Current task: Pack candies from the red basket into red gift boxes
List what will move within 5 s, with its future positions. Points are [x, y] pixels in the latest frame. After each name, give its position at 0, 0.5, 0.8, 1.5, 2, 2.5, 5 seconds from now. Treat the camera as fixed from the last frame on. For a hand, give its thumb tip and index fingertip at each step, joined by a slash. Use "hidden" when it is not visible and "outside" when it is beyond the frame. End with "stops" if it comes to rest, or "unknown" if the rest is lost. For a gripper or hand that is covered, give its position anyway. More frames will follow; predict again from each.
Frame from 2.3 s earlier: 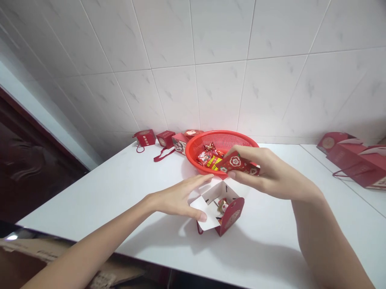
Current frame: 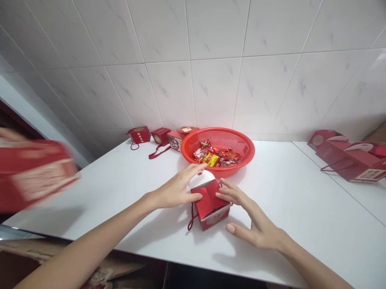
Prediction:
red gift box with round gold emblem and cord handles: [209, 204] [211, 206] [211, 202] [213, 203] [228, 197] [236, 193] [360, 178]
red gift box with square cream label: [37, 175] [37, 175] [37, 175] [37, 175] [37, 175] [37, 175] [171, 169]
left hand: [203, 193]/[209, 165] [212, 198]/[217, 187] [212, 201]/[211, 182] [211, 204]/[213, 182] [204, 192]/[221, 167] [205, 206]/[220, 181] [163, 159]/[159, 163]
right hand: [226, 227]/[217, 193] [221, 202]/[221, 184] [227, 189]/[221, 183] [236, 180]/[236, 173] [220, 183]/[227, 183] [262, 163]/[261, 170] [257, 152]/[257, 147]

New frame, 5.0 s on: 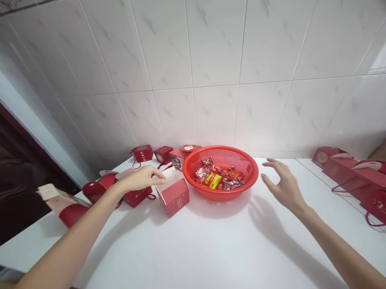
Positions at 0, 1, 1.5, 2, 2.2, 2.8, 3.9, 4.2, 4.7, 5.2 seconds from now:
red gift box with square cream label: [173, 193] [211, 239] [214, 239] [220, 232] stops
left hand: [166, 181]/[162, 185] [192, 245]/[205, 199] [198, 244]/[211, 206] [209, 235]/[214, 198] [208, 203]/[208, 197] [214, 185]/[221, 169] [215, 171]/[218, 172] [216, 173]/[225, 169] [227, 163]/[223, 170] [218, 178]/[220, 176]
right hand: [263, 173]/[262, 167] [228, 274]/[210, 213] [235, 270]/[216, 211] [246, 254]/[225, 211] [248, 233]/[227, 203] [228, 161]/[226, 161] [230, 161]/[229, 159] [230, 162]/[229, 159] [229, 163]/[229, 159] [232, 160]/[235, 157]

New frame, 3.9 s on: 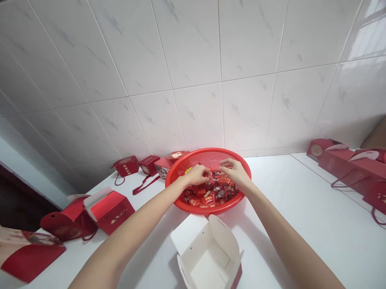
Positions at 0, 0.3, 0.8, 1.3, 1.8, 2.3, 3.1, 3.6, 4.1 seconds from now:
left hand: [206, 179]/[209, 180] [207, 181]/[216, 175] [217, 169]/[214, 178] [210, 187]/[211, 185] [204, 195]/[211, 190] [212, 167]/[213, 168] [200, 201]/[205, 196] [201, 179]/[205, 182] [201, 189]/[208, 187]
right hand: [220, 167]/[219, 165] [220, 168]/[219, 165] [219, 170]/[219, 164] [222, 166]/[225, 162] [221, 167]/[222, 163] [218, 166]/[219, 164] [221, 162]/[222, 161] [223, 161]/[226, 157] [222, 163]/[225, 158]

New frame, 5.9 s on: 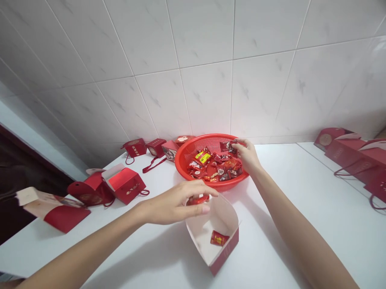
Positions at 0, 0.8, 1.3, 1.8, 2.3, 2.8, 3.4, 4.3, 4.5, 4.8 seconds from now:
red gift box with square cream label: [213, 233] [213, 232] [211, 235] [208, 232] [206, 214] [200, 207] [199, 208] stops
bunch of dark red candy packets: [228, 147] [202, 191] [201, 210] [184, 231] [184, 231] [184, 231] hidden hidden hidden hidden
small red and gold candies: [208, 215] [205, 236] [205, 236] [205, 236] [205, 236] [205, 236] hidden hidden hidden hidden
left hand: [211, 207]/[221, 198] [195, 219]/[199, 207] [190, 217]/[198, 198] [189, 215]/[201, 200] [185, 199]/[195, 185] [186, 188]/[191, 179] [192, 206]/[199, 194] [201, 203]/[196, 194] [201, 202]/[197, 194] [195, 209]/[200, 200]
right hand: [232, 144]/[234, 141] [208, 183]/[193, 180] [198, 200]/[189, 200] [220, 208]/[222, 210] [213, 206]/[209, 182] [210, 196]/[201, 177] [210, 193]/[212, 186] [207, 193]/[198, 189] [204, 199]/[195, 192] [206, 199]/[200, 197]

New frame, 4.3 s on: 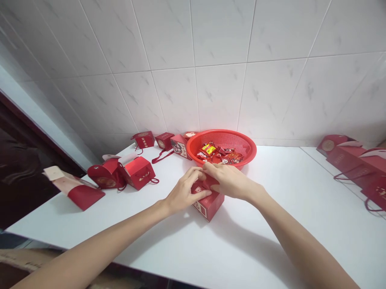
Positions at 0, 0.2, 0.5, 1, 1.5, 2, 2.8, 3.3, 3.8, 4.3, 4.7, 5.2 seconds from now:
red gift box with square cream label: [208, 198] [208, 199] [207, 199] [211, 198] [213, 203] [238, 201] hidden hidden hidden hidden hidden hidden
red gift box with gold lettering and cord handles: [139, 172] [139, 172] [139, 172] [139, 172] [139, 172] [139, 172] [139, 172] [139, 172] [139, 172] [194, 190] [206, 194] [200, 201]
left hand: [211, 191]/[206, 183] [211, 191]/[206, 183] [205, 196]/[209, 189] [211, 206]/[213, 185] [211, 195]/[212, 204] [209, 201]/[217, 187] [207, 191]/[211, 184] [143, 148]/[142, 139] [131, 161]/[138, 157] [191, 168]/[198, 171] [195, 173]/[199, 172] [194, 177]/[198, 180]
right hand: [216, 184]/[208, 179] [214, 189]/[206, 182] [215, 188]/[210, 186] [219, 193]/[220, 191] [213, 212]/[217, 201] [240, 201]/[237, 184] unknown

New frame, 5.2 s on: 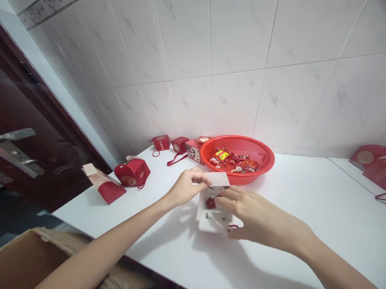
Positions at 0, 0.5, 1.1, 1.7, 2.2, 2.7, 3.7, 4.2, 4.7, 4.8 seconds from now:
red gift box with gold lettering and cord handles: [214, 207] [213, 207] [217, 207] [223, 200] stops
red plastic basket: [237, 158] [237, 158] [237, 158] [237, 158] [239, 155] [246, 155] stops
small orange-red wrapped candy: hidden hidden hidden hidden hidden hidden [238, 152] [231, 153] stops
left hand: [208, 182]/[211, 185] [204, 197]/[208, 179] [205, 218]/[217, 180] [211, 204]/[213, 176] [210, 167]/[214, 167] [222, 169]/[225, 162] [243, 160]/[242, 156] [240, 156]/[240, 151] [238, 153]/[238, 151] [238, 154]/[238, 153]
right hand: [230, 225]/[221, 214] [225, 219]/[247, 234] [239, 232]/[239, 229] [246, 192]/[239, 186] [237, 171]/[250, 185] [233, 176]/[242, 188] [234, 163]/[234, 162] [237, 157]/[241, 161] [243, 155]/[254, 156] [240, 154]/[251, 156]

